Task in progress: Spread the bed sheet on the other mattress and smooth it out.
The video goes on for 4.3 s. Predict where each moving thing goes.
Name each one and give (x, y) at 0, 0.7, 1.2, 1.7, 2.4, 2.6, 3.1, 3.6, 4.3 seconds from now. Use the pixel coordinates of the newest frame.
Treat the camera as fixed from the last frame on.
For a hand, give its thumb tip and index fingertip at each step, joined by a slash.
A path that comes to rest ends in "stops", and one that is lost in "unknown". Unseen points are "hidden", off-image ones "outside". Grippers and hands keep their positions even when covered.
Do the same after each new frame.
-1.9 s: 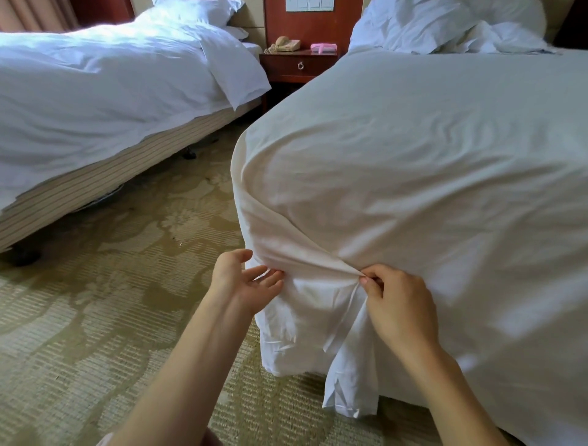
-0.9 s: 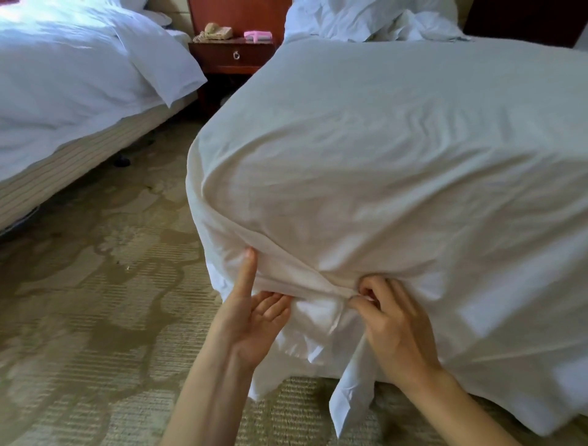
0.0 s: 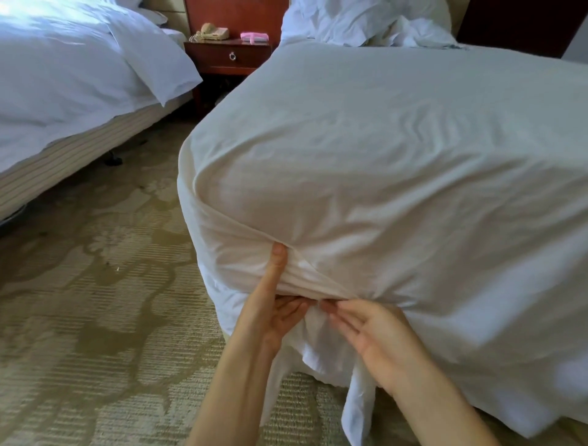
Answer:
white bed sheet: (386, 189) (380, 158) (378, 159) (392, 168) (419, 180) (431, 182) (406, 173) (436, 182) (479, 185)
left hand: (284, 246)/(300, 279) (296, 230)/(300, 229) (303, 235)/(311, 232) (297, 243)/(301, 252) (298, 254)/(297, 269) (294, 253)/(313, 285) (305, 247)/(321, 243) (292, 250)/(324, 250) (479, 323)/(496, 327)
right hand: (336, 307)/(329, 299) (385, 231)/(341, 230) (373, 233)/(346, 218) (378, 253)/(340, 235) (372, 280)/(348, 290) (408, 283)/(354, 285) (383, 250)/(350, 250) (387, 291)/(374, 296) outside

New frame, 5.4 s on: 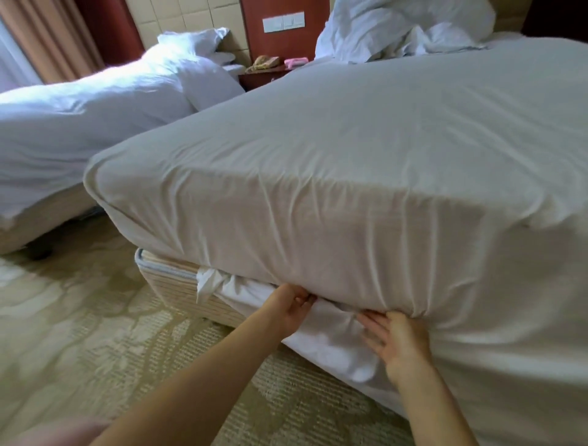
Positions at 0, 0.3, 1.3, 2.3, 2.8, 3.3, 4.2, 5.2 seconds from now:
white bed sheet: (377, 193) (358, 194) (301, 198) (295, 194) (300, 196) (307, 197) (302, 195) (295, 197)
left hand: (309, 301)/(310, 278) (272, 287)/(270, 284) (250, 288)/(258, 283) (263, 254)/(283, 244) (254, 286)/(276, 285) (253, 278)/(276, 289) (252, 276)/(263, 270) (220, 244)/(233, 255)
right hand: (381, 317)/(374, 303) (381, 298)/(383, 293) (365, 287)/(381, 278) (389, 265)/(375, 257) (380, 263)/(370, 255) (380, 264)/(372, 253) (382, 264)/(376, 253) (375, 260)/(378, 253)

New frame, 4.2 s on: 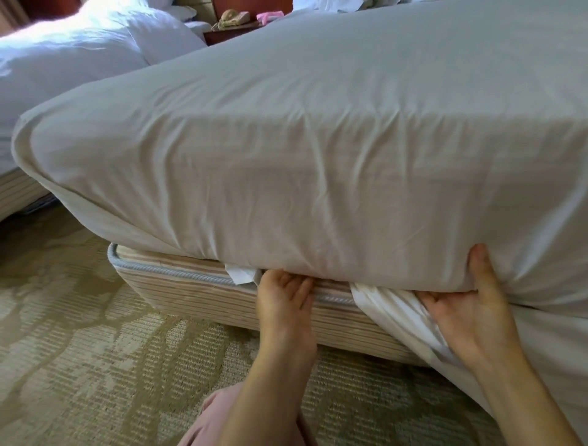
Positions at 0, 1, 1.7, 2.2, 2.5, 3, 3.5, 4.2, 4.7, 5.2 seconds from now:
white bed sheet: (345, 156) (338, 158) (340, 158) (341, 158) (342, 157) (445, 167) outside outside outside outside
left hand: (282, 270)/(291, 260) (234, 231)/(247, 244) unknown

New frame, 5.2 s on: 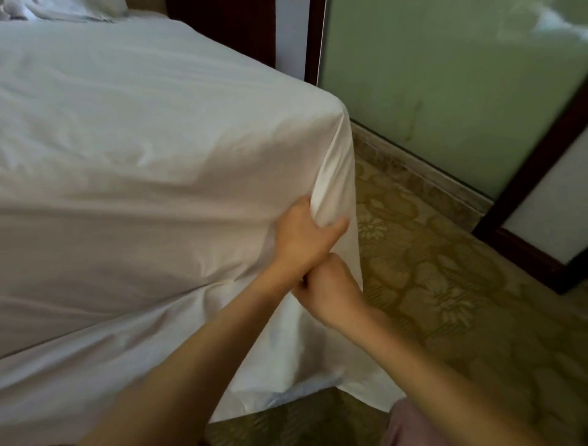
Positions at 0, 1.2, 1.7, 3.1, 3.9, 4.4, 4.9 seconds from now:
white bed sheet: (175, 193) (125, 190) (113, 188) (182, 196) (205, 196) (204, 200) (206, 196)
left hand: (345, 210)/(327, 209) (233, 219)/(234, 226) (219, 232)/(223, 244) (323, 253)/(318, 245) (341, 254)/(350, 209) (341, 213)/(355, 200) (328, 197)/(325, 215)
right hand: (291, 271)/(296, 276) (173, 302)/(184, 322) (195, 307)/(201, 300) (343, 229)/(344, 231) (392, 222)/(396, 231) (356, 234)/(365, 239) (308, 249)/(307, 247)

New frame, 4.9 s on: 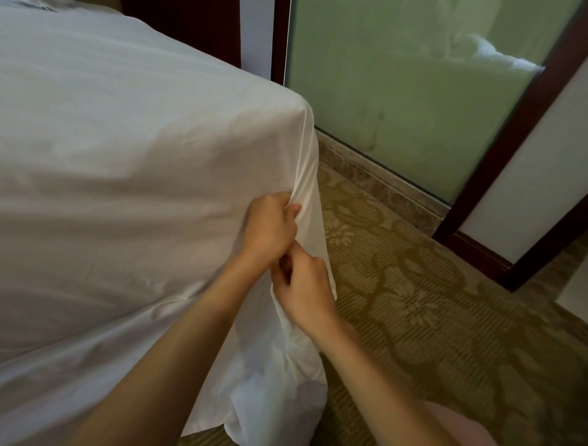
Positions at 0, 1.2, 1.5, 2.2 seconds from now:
white bed sheet: (152, 198) (98, 198) (70, 196) (70, 196)
left hand: (294, 200)/(291, 218) (250, 246)/(232, 248) (207, 237)/(202, 241) (186, 253)/(214, 235)
right hand: (272, 257)/(272, 254) (199, 285)/(193, 295) (190, 283)/(186, 298) (241, 259)/(239, 261)

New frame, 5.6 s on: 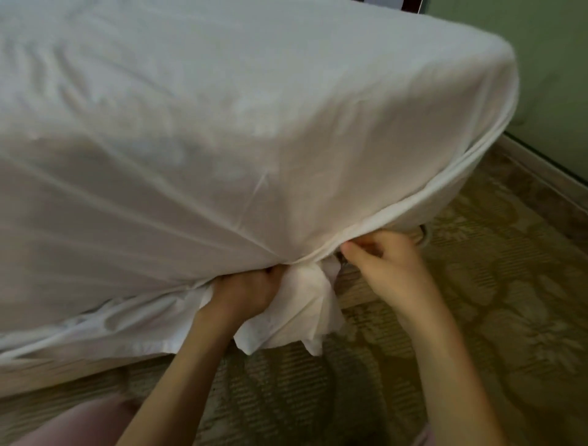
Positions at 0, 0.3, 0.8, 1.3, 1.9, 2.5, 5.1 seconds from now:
white bed sheet: (239, 152) (221, 139) (142, 145) (147, 158) (77, 180) (132, 157) (37, 144)
left hand: (278, 258)/(266, 250) (262, 290)/(265, 261) (88, 316)/(26, 310) (72, 319)/(55, 315) (24, 305)/(87, 297) (80, 299)/(90, 297) outside/(33, 265)
right hand: (336, 238)/(338, 236) (288, 262)/(298, 247) (248, 257)/(257, 250) (296, 271)/(308, 282) (235, 264)/(261, 257) (243, 243)/(270, 231) (234, 225)/(246, 220)

